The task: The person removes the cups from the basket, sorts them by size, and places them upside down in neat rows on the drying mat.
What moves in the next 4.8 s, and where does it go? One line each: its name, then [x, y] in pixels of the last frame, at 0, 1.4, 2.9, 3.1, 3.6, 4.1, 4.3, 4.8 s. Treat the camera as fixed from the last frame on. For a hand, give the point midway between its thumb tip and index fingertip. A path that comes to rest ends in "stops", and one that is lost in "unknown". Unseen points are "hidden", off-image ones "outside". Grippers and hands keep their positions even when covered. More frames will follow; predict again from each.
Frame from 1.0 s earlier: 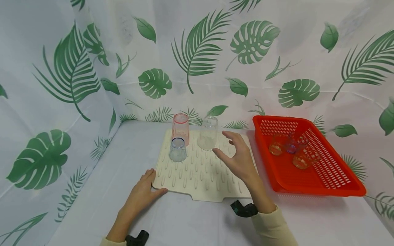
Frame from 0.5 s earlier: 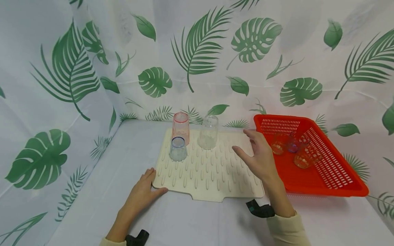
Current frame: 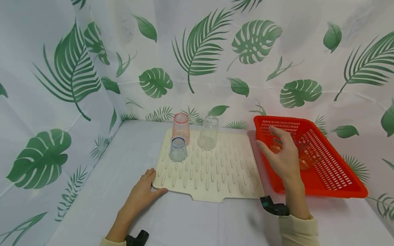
right hand: [270, 134] [320, 148] [307, 166] [308, 165] [311, 157] [309, 163] [311, 161] [315, 153]

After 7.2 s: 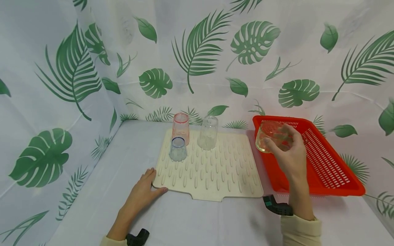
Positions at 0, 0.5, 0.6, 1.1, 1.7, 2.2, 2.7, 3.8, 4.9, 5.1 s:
yellow-green transparent cup: [270, 137] [260, 138] [258, 138] [248, 140] [230, 146] [222, 150] [213, 155] [208, 159] [213, 155] [214, 156]
right hand: [280, 131] [270, 133] [268, 134] [257, 136] [239, 143] [230, 148] [220, 156] [213, 162] [224, 156] [227, 154]

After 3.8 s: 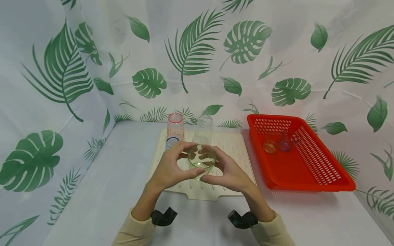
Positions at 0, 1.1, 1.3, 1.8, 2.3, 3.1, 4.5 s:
yellow-green transparent cup: [202, 159] [207, 154] [208, 155] [210, 154] [212, 151] [207, 145] [201, 149]
left hand: [207, 158] [200, 159] [203, 164] [202, 161] [197, 158] [177, 166] [166, 177]
right hand: [207, 161] [218, 155] [221, 153] [225, 149] [225, 146] [217, 141] [209, 144]

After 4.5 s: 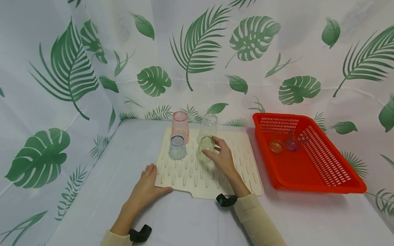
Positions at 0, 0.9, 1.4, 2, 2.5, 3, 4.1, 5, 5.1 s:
right hand: [214, 143] [215, 144] [215, 145] [222, 138] [229, 133] [237, 130] [275, 116] [289, 121] [290, 121]

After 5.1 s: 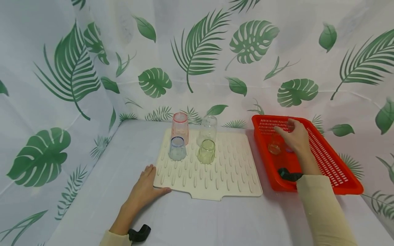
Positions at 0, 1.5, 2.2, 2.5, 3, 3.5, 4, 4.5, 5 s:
yellow-green transparent cup: [276, 143] [275, 144] [275, 143] [275, 143] [276, 139] [278, 133] [282, 127] [278, 125] [272, 129]
right hand: [289, 123] [284, 135] [281, 142] [280, 143] [283, 137] [287, 129] [291, 121] [290, 118] [285, 122]

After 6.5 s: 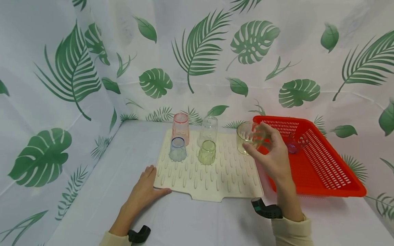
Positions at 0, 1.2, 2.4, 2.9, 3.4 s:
yellow-green transparent cup: [248, 138] [222, 148] [208, 158] [207, 159] [203, 157]
right hand: [258, 134] [230, 145] [215, 158] [215, 158] [206, 166]

